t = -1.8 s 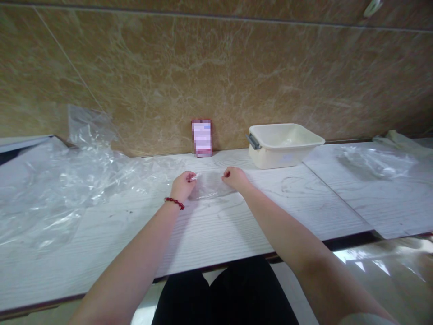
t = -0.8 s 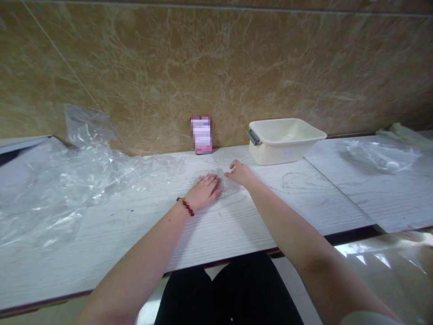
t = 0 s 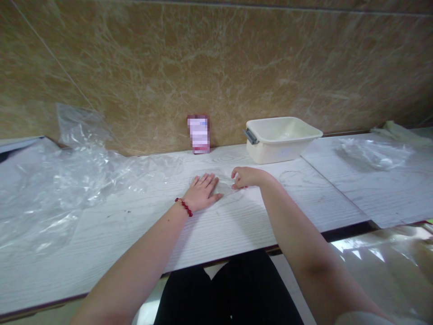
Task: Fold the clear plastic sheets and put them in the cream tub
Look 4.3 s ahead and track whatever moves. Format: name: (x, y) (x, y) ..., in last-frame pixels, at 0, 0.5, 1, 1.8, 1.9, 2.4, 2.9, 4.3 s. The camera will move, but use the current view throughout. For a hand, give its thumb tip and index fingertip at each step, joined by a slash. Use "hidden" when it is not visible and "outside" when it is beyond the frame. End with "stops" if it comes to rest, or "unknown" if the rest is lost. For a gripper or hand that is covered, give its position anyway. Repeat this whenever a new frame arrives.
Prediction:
small clear plastic sheet: (221, 186) (215, 191) (203, 187) (200, 188) (200, 189) (200, 187) (211, 184) (214, 183)
left hand: (222, 195)/(218, 179) (222, 197)/(218, 178) (192, 186)/(186, 180) (189, 184)/(191, 180) (192, 181)/(192, 180) (192, 182)/(193, 172) (213, 193)/(206, 177) unknown
right hand: (234, 189)/(231, 180) (215, 176)/(211, 170) (213, 177)/(213, 168) unknown

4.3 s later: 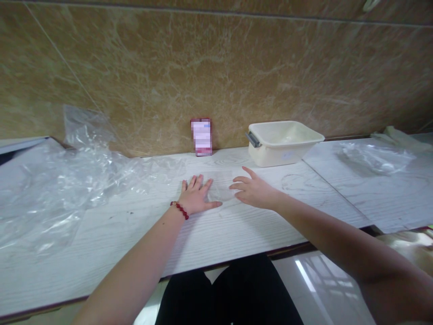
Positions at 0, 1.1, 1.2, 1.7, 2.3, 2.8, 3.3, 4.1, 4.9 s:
small clear plastic sheet: (216, 185) (216, 175) (215, 178) (209, 183) (207, 181) (210, 183) (210, 185) (212, 186) (212, 180)
right hand: (241, 198)/(237, 201) (243, 151)/(228, 154) (240, 155)/(224, 161) (220, 188)/(220, 173) (221, 191)/(220, 185) (221, 184)/(225, 178) (221, 177)/(218, 180) (224, 175)/(223, 175) (224, 172)/(220, 170)

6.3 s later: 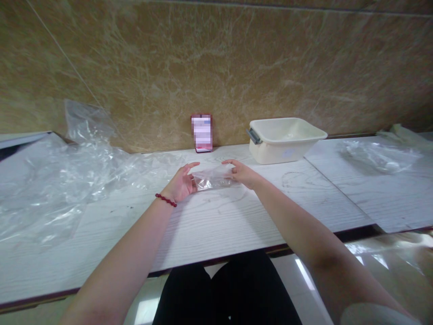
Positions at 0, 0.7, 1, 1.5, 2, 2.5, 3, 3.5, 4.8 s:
left hand: (192, 167)/(200, 164) (203, 174)/(204, 171) (203, 174)/(203, 171) (205, 177)/(203, 165) (212, 182)/(208, 165) (203, 177)/(206, 163) (214, 184)/(210, 164) (215, 189)/(218, 170) (213, 182)/(214, 167)
right hand: (223, 177)/(221, 165) (226, 169)/(223, 170) (227, 164)/(225, 169) (221, 175)/(225, 167) (226, 163)/(227, 171) (231, 158)/(229, 165) (232, 155)/(225, 166) (225, 166)/(226, 169) unknown

